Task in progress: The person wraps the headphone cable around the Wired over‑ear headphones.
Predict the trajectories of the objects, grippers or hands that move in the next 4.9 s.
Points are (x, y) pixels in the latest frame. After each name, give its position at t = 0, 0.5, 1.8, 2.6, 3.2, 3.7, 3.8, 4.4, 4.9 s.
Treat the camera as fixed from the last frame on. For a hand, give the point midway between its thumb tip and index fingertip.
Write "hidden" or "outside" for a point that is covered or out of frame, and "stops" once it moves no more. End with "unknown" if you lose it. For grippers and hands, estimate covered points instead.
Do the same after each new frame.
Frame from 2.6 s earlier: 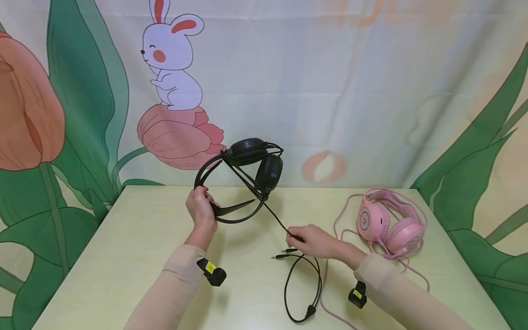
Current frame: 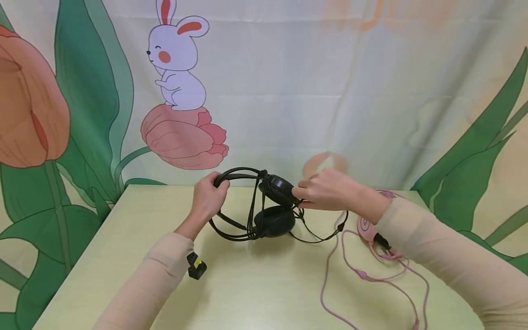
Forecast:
black wired headphones: (261, 204) (265, 217) (279, 239) (288, 241) (287, 213) (283, 196) (280, 194) (265, 188) (259, 186)
left hand: (226, 181) (238, 186) (244, 199) (247, 201) (239, 192) (236, 186) (234, 185) (223, 185) (217, 185)
right hand: (292, 197) (291, 185) (300, 175) (289, 187) unknown

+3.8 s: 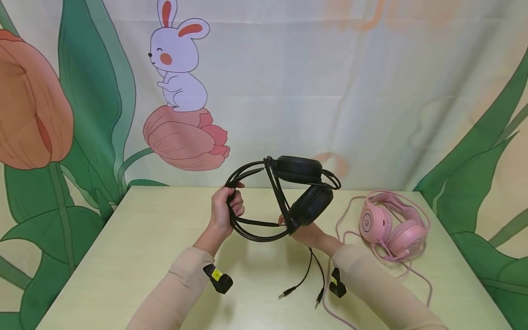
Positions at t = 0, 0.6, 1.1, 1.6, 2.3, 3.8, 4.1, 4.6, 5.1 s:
black wired headphones: (281, 195) (267, 188) (260, 186) (260, 186) (254, 193) (263, 214) (268, 216) (270, 220) (271, 222)
left hand: (235, 186) (224, 186) (219, 186) (217, 185) (216, 189) (228, 202) (232, 204) (236, 207) (237, 209)
right hand: (274, 219) (265, 226) (267, 228) (272, 226) (281, 222) (284, 201) (280, 204) (275, 206) (272, 207)

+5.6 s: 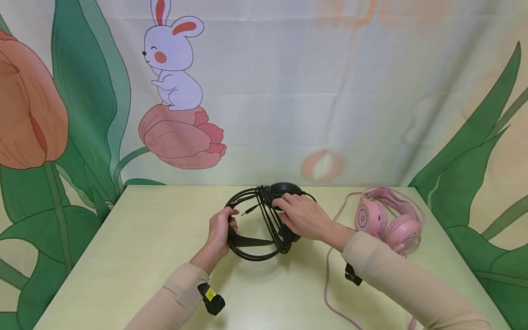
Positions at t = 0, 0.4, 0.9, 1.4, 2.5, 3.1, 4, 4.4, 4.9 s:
black wired headphones: (268, 220) (269, 221) (267, 219) (261, 216) (258, 217) (250, 218) (242, 215) (239, 213) (237, 208)
left hand: (235, 207) (234, 208) (230, 206) (226, 203) (223, 203) (217, 206) (202, 201) (192, 207) (186, 217)
right hand: (271, 204) (268, 208) (269, 206) (265, 214) (267, 227) (259, 229) (248, 224) (246, 221) (242, 216)

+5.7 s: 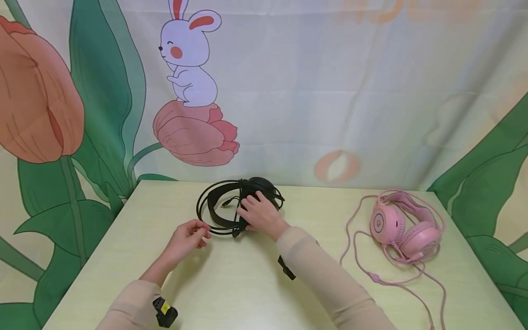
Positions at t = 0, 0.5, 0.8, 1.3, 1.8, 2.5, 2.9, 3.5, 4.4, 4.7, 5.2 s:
left hand: (207, 222) (208, 224) (209, 223) (214, 224) (219, 222) (223, 219) (228, 218) (248, 214) (263, 219) (264, 222) (266, 225)
right hand: (241, 213) (237, 215) (234, 212) (238, 208) (247, 206) (290, 198) (324, 194) (352, 195) (366, 202) (370, 205) (368, 207)

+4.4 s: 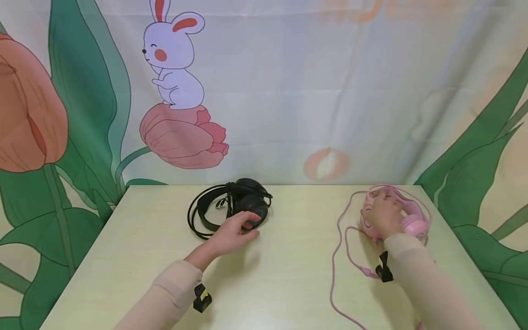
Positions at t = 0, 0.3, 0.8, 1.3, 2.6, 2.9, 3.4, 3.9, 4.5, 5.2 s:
pink wired headphones: (394, 217) (395, 216) (394, 215) (391, 211) (355, 207) (342, 208) (325, 217) (311, 227) (308, 228) (304, 225)
left hand: (254, 219) (256, 222) (258, 225) (259, 225) (259, 223) (260, 217) (262, 207) (266, 206) stops
right hand: (355, 198) (360, 201) (358, 203) (357, 206) (331, 221) (325, 227) (319, 236) (313, 243) (313, 241) (311, 238)

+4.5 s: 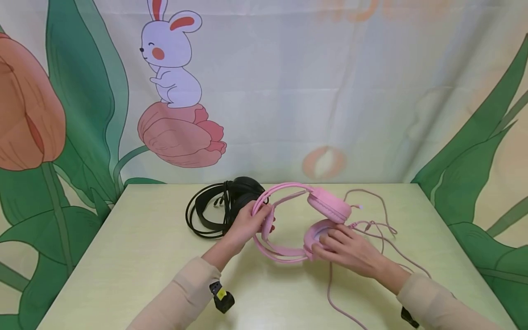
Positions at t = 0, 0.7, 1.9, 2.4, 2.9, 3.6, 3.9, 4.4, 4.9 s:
pink wired headphones: (305, 223) (301, 220) (285, 215) (271, 212) (265, 210) (259, 202) (254, 199) (249, 201) (243, 199)
left hand: (263, 203) (264, 206) (242, 202) (229, 201) (222, 200) (213, 193) (210, 191) (207, 193) (203, 192)
right hand: (310, 236) (308, 234) (297, 228) (307, 215) (318, 204) (334, 208) (343, 201) (352, 188) (336, 183)

